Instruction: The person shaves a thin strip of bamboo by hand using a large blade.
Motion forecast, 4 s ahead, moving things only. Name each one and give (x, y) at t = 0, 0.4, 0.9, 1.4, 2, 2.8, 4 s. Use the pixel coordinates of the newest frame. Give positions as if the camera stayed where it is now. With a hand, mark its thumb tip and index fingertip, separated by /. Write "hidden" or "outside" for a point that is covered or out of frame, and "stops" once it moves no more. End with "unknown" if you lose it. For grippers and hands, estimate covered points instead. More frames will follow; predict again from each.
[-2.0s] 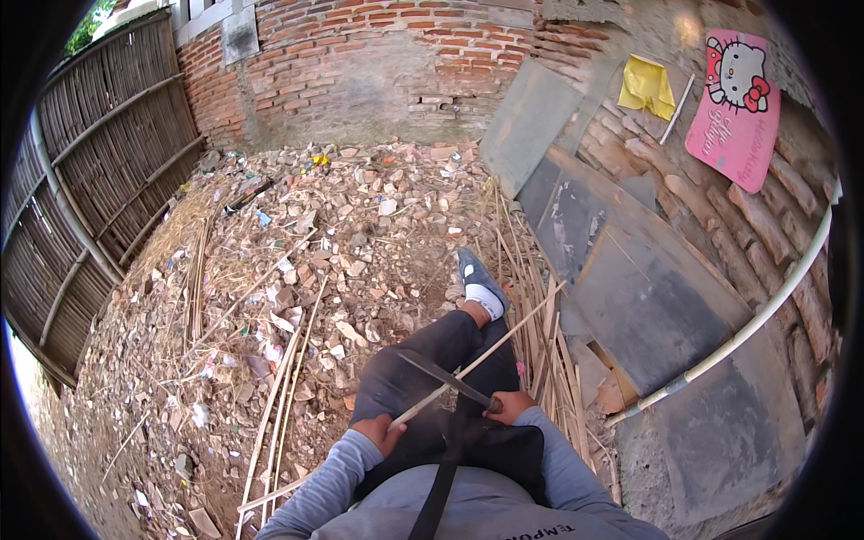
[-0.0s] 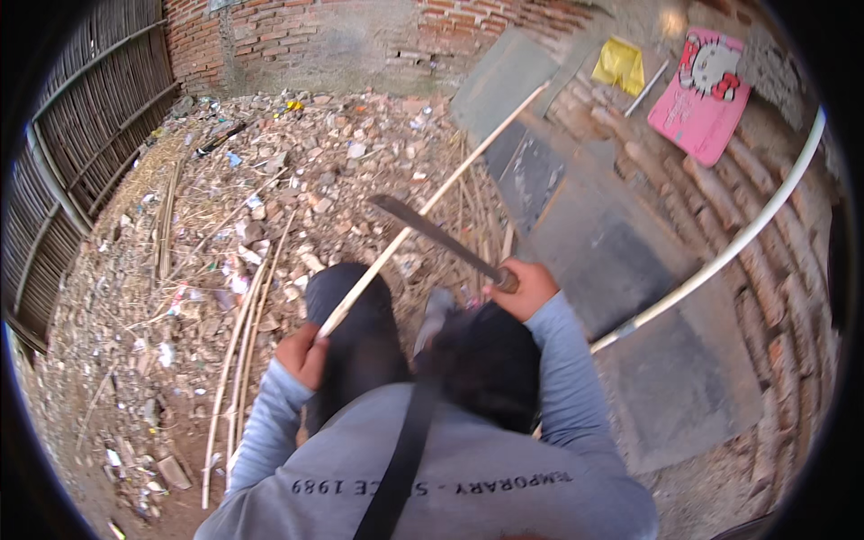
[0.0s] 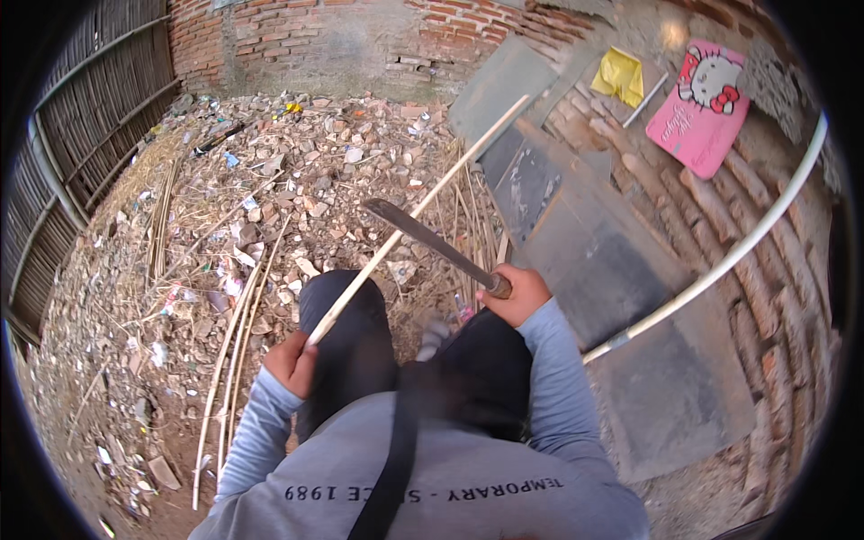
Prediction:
large machete blade: (437, 243) (417, 219) (436, 238) (442, 224) (367, 233) (368, 265) (390, 233)
thin bamboo strip: (400, 234) (389, 214) (381, 235) (388, 224) (381, 231) (356, 264) (361, 280)
left hand: (313, 346)/(310, 349) (325, 327)/(320, 332) (323, 316)/(316, 321) (344, 312)/(333, 313) (329, 322)/(317, 319) (293, 348)/(282, 353) (290, 346)/(281, 358)
right hand: (484, 293)/(499, 282) (449, 259)/(460, 248) (470, 277)/(481, 270) (470, 273)/(485, 267) (419, 264)/(426, 251) (430, 287)/(428, 274) (431, 270)/(433, 262)

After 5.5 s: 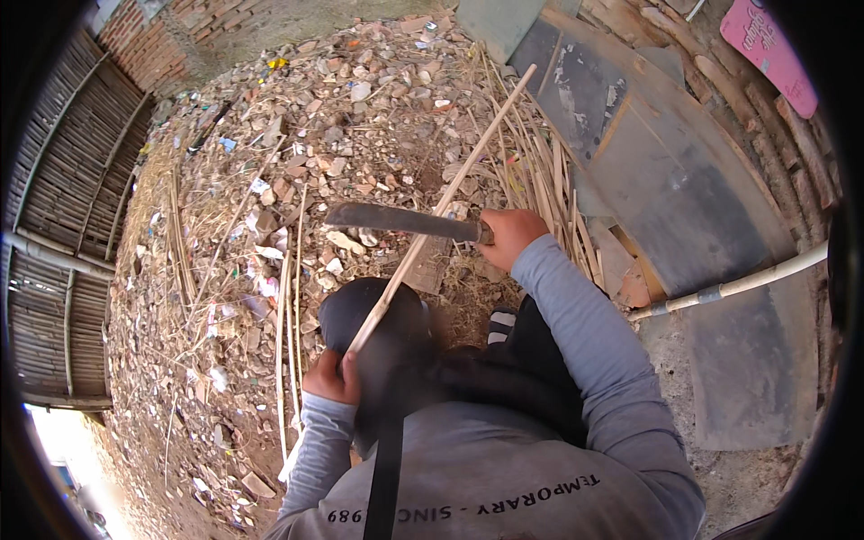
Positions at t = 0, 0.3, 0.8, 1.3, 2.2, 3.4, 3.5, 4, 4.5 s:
large machete blade: (409, 221) (396, 238) (399, 276) (385, 263) (424, 224) (437, 207) (428, 217) stops
thin bamboo strip: (412, 252) (386, 247) (398, 264) (408, 275) (413, 278) stops
left hand: (350, 353)/(339, 369) (334, 356)/(326, 372) (353, 365)/(337, 375) (363, 364)/(332, 332) (364, 362)/(332, 326) stops
right hand: (481, 245)/(489, 228) (468, 254)/(472, 232) (480, 278)/(479, 258) (463, 275)/(467, 256) (490, 259)/(492, 246) (495, 251)/(500, 240) (488, 255)/(493, 244) stops

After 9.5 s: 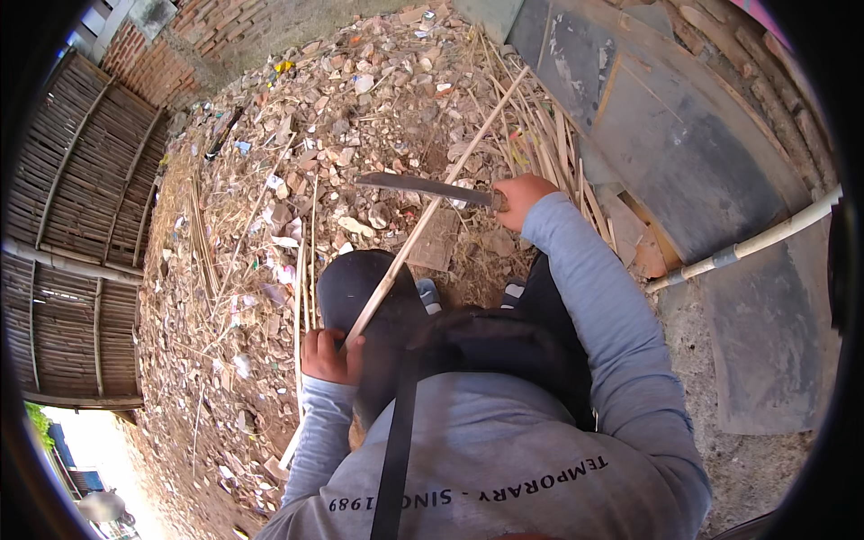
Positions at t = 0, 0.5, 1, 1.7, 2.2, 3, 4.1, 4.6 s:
large machete blade: (431, 188) (414, 214) (424, 184) (425, 192) (414, 214) (437, 172) (438, 178) (436, 180)
thin bamboo strip: (414, 236) (405, 252) (408, 256) (410, 254) (408, 267) (404, 263) stops
left hand: (357, 341)/(333, 330) (346, 342)/(332, 355) (345, 339)/(333, 351) stops
right hand: (499, 212)/(500, 199) (493, 229)/(492, 220) (492, 225)/(495, 213) (491, 223)/(492, 212) (487, 233)/(490, 225) (492, 215)/(496, 207) stops

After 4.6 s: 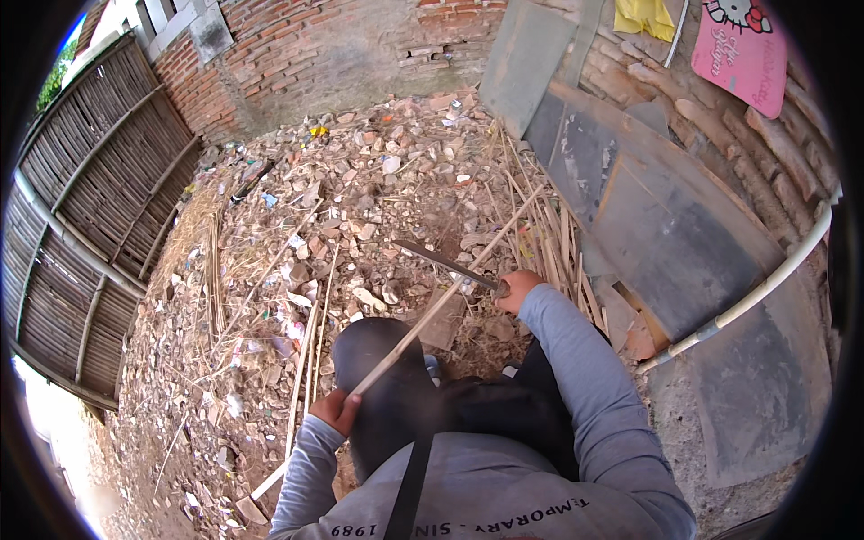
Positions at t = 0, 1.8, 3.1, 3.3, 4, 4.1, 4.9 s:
large machete blade: (451, 266) (447, 267) (447, 261) (446, 261) (446, 260) (446, 260) (469, 243)

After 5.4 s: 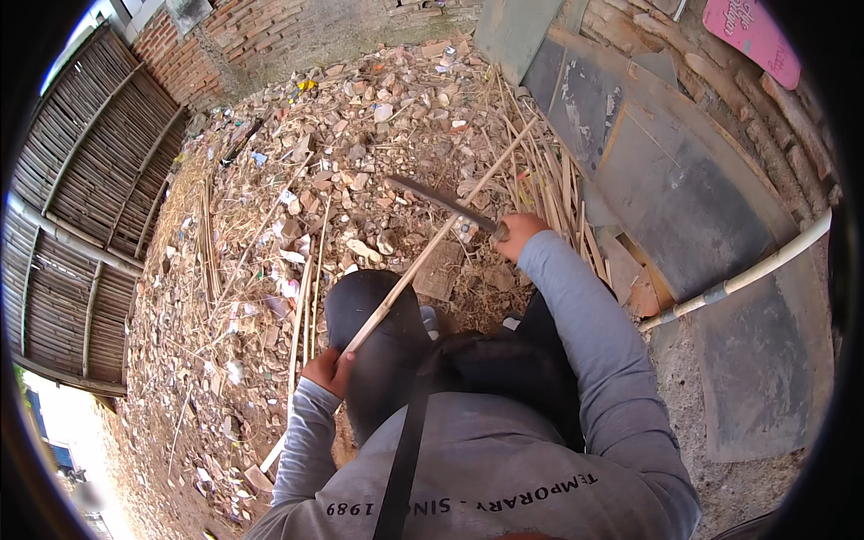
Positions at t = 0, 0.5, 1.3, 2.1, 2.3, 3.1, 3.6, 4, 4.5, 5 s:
large machete blade: (447, 204) (450, 203) (462, 198) (438, 235) (465, 193) (451, 214) (438, 221) (440, 227) (458, 200) (448, 211)
thin bamboo strip: (406, 277) (407, 276) (411, 291) (408, 296) (409, 293) (410, 291) stops
right hand: (498, 245)/(503, 234) (500, 246)/(504, 237) (504, 246)/(509, 239) (499, 259)/(503, 250) (507, 243)/(514, 234) (501, 254)/(505, 246) (495, 259)/(498, 247) (494, 263)/(499, 250) (499, 250)/(508, 239) (497, 254)/(505, 242)

